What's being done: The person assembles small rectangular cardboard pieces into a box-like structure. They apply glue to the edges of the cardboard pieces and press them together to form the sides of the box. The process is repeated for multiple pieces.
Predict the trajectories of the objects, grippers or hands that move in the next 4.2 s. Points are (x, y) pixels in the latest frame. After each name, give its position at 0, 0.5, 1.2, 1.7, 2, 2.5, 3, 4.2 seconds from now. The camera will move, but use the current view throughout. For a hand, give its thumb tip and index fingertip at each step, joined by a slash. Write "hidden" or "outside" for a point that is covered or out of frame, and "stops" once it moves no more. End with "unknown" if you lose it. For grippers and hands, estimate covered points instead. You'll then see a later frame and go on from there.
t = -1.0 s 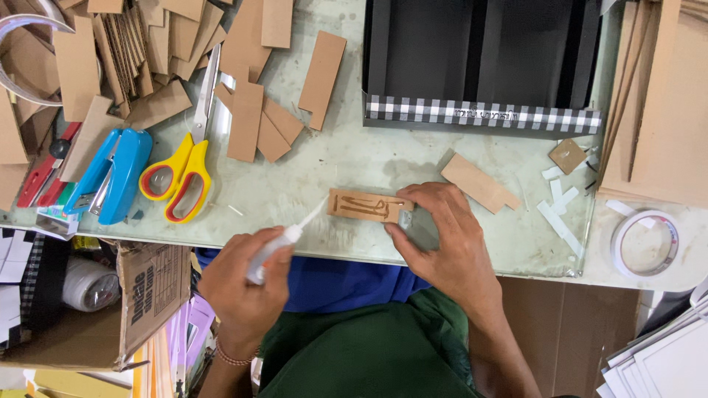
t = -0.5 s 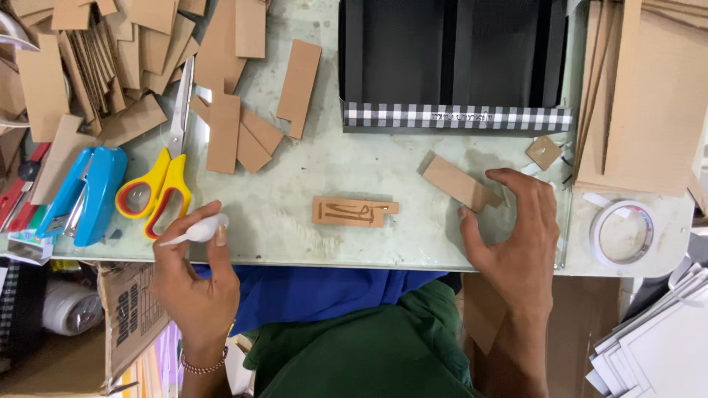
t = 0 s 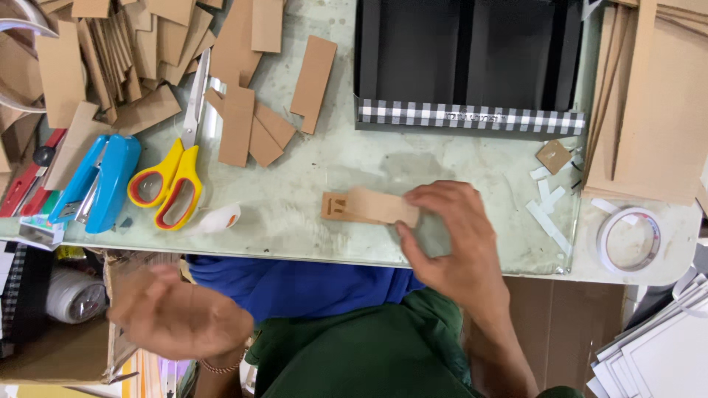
thick notched cardboard piece: (345, 208) hidden hidden hidden hidden hidden hidden (361, 243)
plain notched cardboard piece: (382, 207) (353, 208) (357, 206) (357, 206) (355, 206) (353, 208) (359, 212) (364, 248)
left hand: (209, 298)/(156, 283) (296, 292)/(267, 263) (302, 281)/(277, 256) (303, 279)/(279, 255) (304, 276)/(280, 252) (337, 230)/(320, 181) (337, 224)/(339, 193) (342, 250)/(336, 242)
right hand: (395, 229)/(408, 201) (371, 224)/(377, 203) (373, 222)/(379, 199) (373, 221)/(379, 200) (371, 223)/(377, 200) (376, 227)/(378, 198) (379, 226)/(377, 198) (368, 282)/(383, 220)

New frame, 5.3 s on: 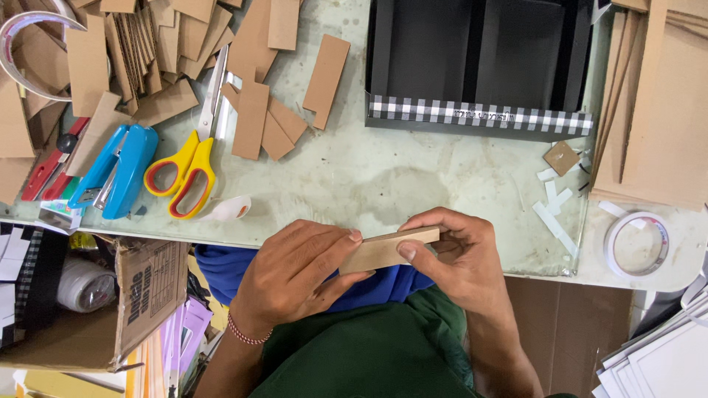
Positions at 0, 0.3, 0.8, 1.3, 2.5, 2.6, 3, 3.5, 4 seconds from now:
thick notched cardboard piece: (387, 237) (383, 235) (364, 242) (374, 247) (388, 255) (387, 255) (399, 247) (408, 234) (384, 219)
plain notched cardboard piece: (387, 251) (383, 244) (364, 246) (374, 251) (384, 246) (383, 246) (395, 241) (403, 229) (382, 214)
left hand: (369, 271)/(358, 241) (370, 271)/(355, 229) (351, 250)/(347, 239) (372, 245)/(370, 243) (377, 271)/(372, 234) (376, 271)/(371, 234) (380, 268)/(388, 229) (380, 245)/(384, 236) (364, 218)/(381, 207)
right hand: (403, 245)/(402, 231) (398, 247)/(401, 225) (406, 244)/(389, 230) (386, 255)/(382, 245) (383, 262)/(387, 230) (382, 263)/(387, 229) (387, 253)/(398, 226) (408, 229)/(406, 230) (528, 135)/(568, 78)

